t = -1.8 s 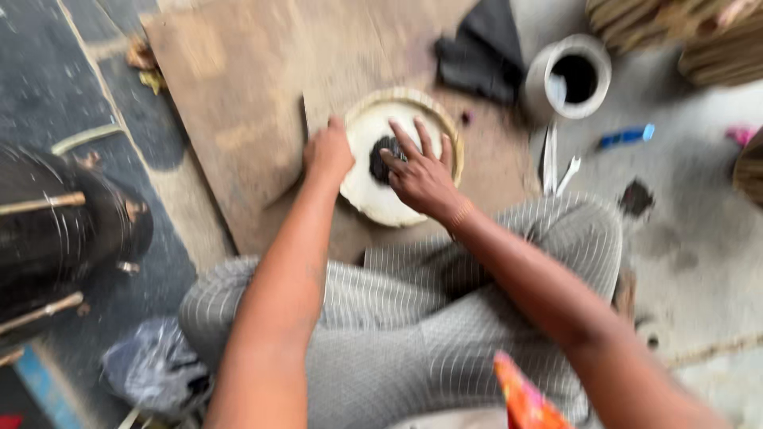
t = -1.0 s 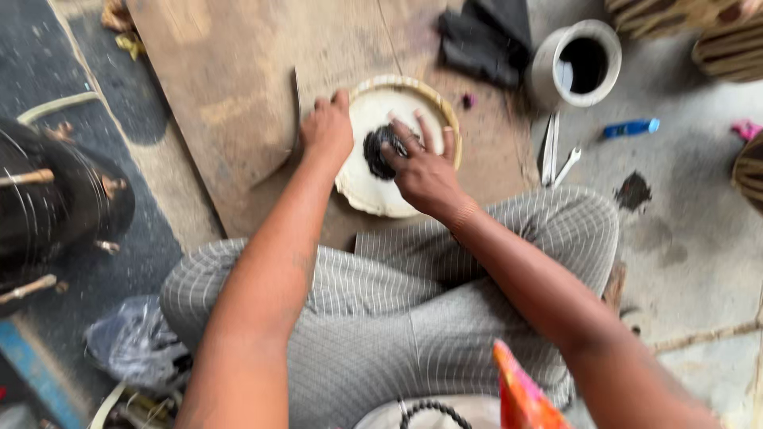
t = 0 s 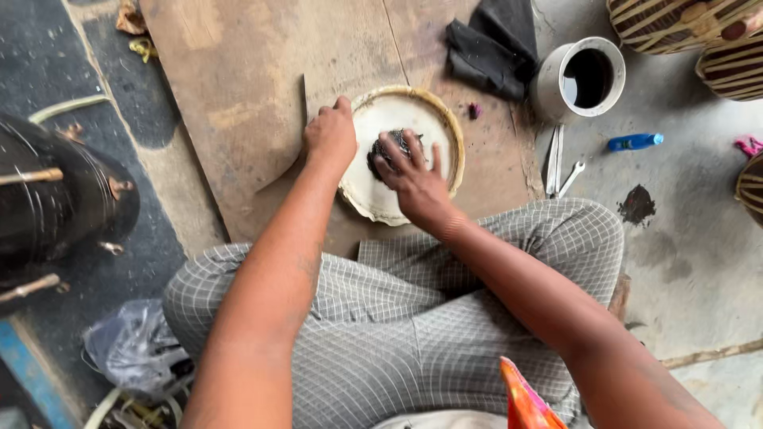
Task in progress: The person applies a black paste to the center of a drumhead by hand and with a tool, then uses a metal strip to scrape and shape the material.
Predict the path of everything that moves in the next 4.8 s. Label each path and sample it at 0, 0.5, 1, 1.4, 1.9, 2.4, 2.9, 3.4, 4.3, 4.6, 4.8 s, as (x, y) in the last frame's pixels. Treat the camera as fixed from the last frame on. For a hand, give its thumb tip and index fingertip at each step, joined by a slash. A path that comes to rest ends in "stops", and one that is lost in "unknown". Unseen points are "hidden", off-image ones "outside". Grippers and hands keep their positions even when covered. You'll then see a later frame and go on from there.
round white drumhead with braided rim: (398, 155) (399, 158) (401, 154) (404, 158) (403, 151) (402, 160) (402, 164) (412, 164) (396, 155) (394, 163) (395, 162)
left hand: (351, 138)/(336, 108) (347, 135)/(338, 113) (347, 130)/(339, 109) (347, 147)/(334, 123) (344, 133)/(341, 108) (348, 138)/(343, 114) (352, 143)/(345, 119) (365, 148)/(342, 122) (352, 143)/(334, 119) (353, 149)/(326, 110) (352, 149)/(329, 111)
right hand: (406, 172)/(379, 156) (419, 167)/(387, 147) (412, 172)/(379, 154) (440, 158)/(405, 140) (423, 175)/(389, 151) (426, 172)/(389, 148) (419, 176)/(387, 157) (510, 146)/(504, 102) (667, 201)/(687, 193) (470, 192)/(476, 138) (401, 201)/(402, 153)

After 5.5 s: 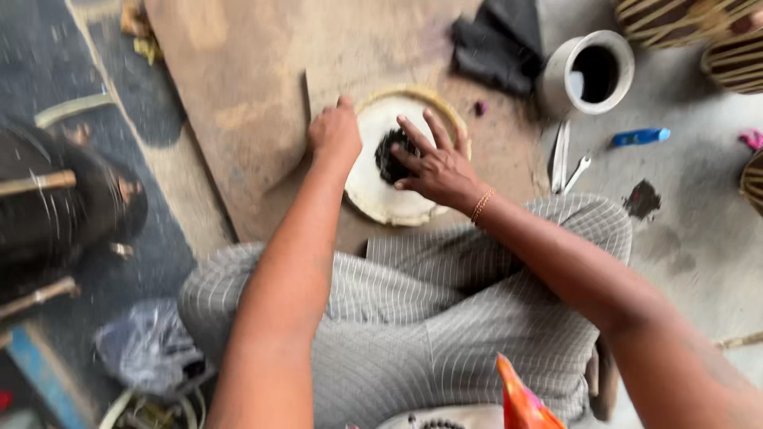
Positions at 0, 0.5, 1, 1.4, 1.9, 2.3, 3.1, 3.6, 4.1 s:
left hand: (347, 127)/(343, 109) (353, 133)/(344, 107) (357, 144)/(342, 112) (361, 147)/(341, 114) (353, 147)/(336, 121) (348, 133)/(344, 120) (349, 138)/(343, 124) (344, 133)/(344, 128) (348, 127)/(347, 122)
right hand: (393, 193)/(393, 152) (389, 189)/(390, 150) (386, 192)/(390, 155) (385, 196)/(386, 164) (395, 180)/(397, 148) (383, 189)/(386, 157) (391, 179)/(391, 149) (394, 168)/(399, 142) (389, 180)/(390, 147)

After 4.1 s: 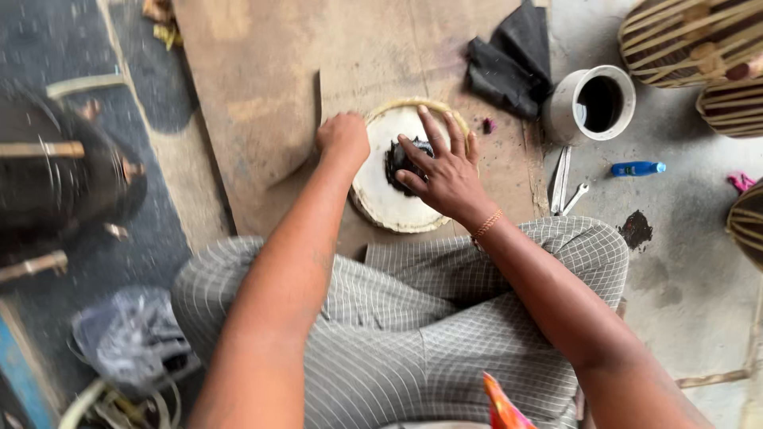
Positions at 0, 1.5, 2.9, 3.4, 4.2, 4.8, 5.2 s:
round white drumhead with braided rim: (411, 164) (409, 158) (415, 156) (416, 152) (419, 161) (422, 140) (417, 142)
left hand: (355, 126)/(354, 121) (358, 128)/(348, 119) (358, 125)/(358, 122) (356, 109)/(358, 108) (360, 109)/(359, 108) (356, 128)/(355, 122) (356, 123)/(357, 121)
right hand: (395, 179)/(398, 147) (641, 213)/(659, 203) (390, 196)/(398, 160) (392, 187)/(399, 148) (396, 181)/(408, 138) (420, 157)/(416, 131) (401, 175)/(395, 146)

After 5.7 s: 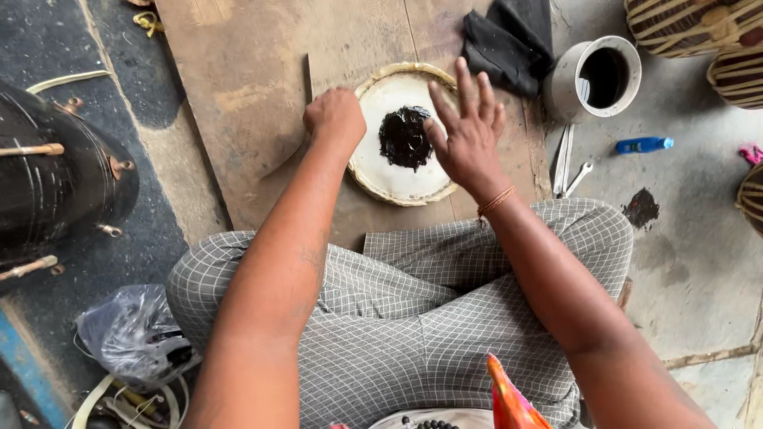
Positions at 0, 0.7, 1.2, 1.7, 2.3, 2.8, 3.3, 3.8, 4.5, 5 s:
round white drumhead with braided rim: (409, 135) (408, 132) (410, 135) (411, 133) (403, 133) (406, 120) (407, 116) (407, 124) (401, 129) (400, 134)
flat metal strip: (310, 105) (310, 105) (310, 105) (310, 105) (310, 105) (310, 105) (310, 105) (310, 105) (310, 105) (305, 79)
left hand: (345, 112)/(344, 106) (347, 100)/(348, 95) (348, 105)/(349, 99) (351, 112)/(350, 105) (345, 107)/(342, 99) (345, 109)/(342, 97) (348, 109)/(345, 102) (344, 111)/(338, 99) (341, 106)/(326, 92) (298, 84)/(293, 81)
right hand: (425, 124)/(430, 90) (403, 144)/(404, 115) (403, 142)/(402, 118) (415, 141)/(415, 114) (441, 141)/(430, 114) (448, 149)/(431, 120) (433, 143)/(405, 119) (435, 158)/(403, 129) (433, 155)/(407, 122) (465, 100)/(457, 92)

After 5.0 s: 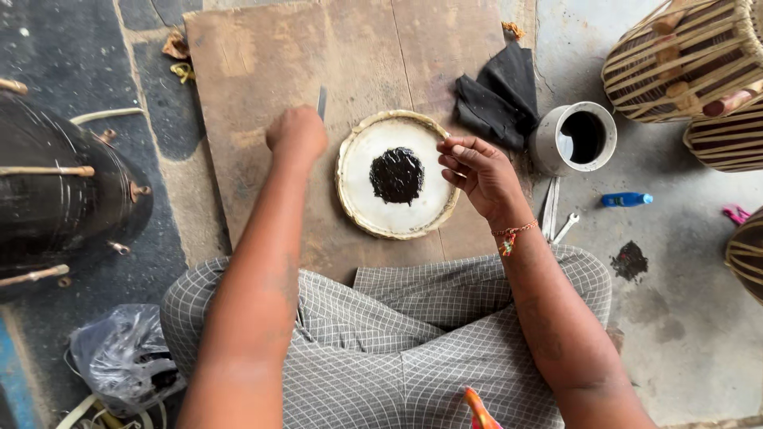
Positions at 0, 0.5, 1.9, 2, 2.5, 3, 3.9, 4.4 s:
flat metal strip: (317, 125) (411, 151) (433, 164) (433, 163) (447, 171) (453, 177) (428, 156) (430, 140)
left hand: (313, 130)/(309, 128) (400, 161)/(390, 161) (344, 134)/(345, 131) (344, 135)/(345, 131) (345, 133)/(348, 127) (343, 134)/(344, 126) (355, 146)/(343, 117) (354, 147)/(353, 119)
right hand: (458, 147)/(452, 140) (457, 139)/(445, 145) (414, 164)/(406, 151) (415, 165)/(407, 152) (416, 163)/(406, 157) (423, 166)/(412, 159) (402, 157)/(395, 148) (399, 147)/(389, 149)

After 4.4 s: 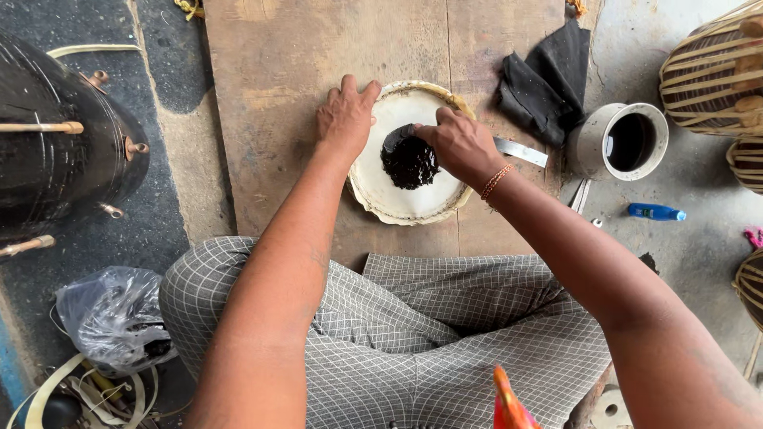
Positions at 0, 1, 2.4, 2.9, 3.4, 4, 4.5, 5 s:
flat metal strip: (477, 141) (495, 174) (483, 157) (481, 149) (490, 165) (479, 150) (485, 162) (492, 183)
left hand: (371, 119)/(376, 86) (366, 113)/(370, 82) (364, 103)/(366, 88) (364, 103)/(368, 90) (371, 107)/(363, 88) (365, 104)/(363, 90) (360, 97)/(360, 87) (360, 98)/(357, 85)
right hand: (427, 133)/(414, 131) (452, 157)/(443, 153) (452, 146)/(448, 137) (440, 138)/(424, 130) (452, 148)/(441, 139) (439, 142)/(435, 132) (439, 140)/(434, 141) (453, 169)/(445, 164)

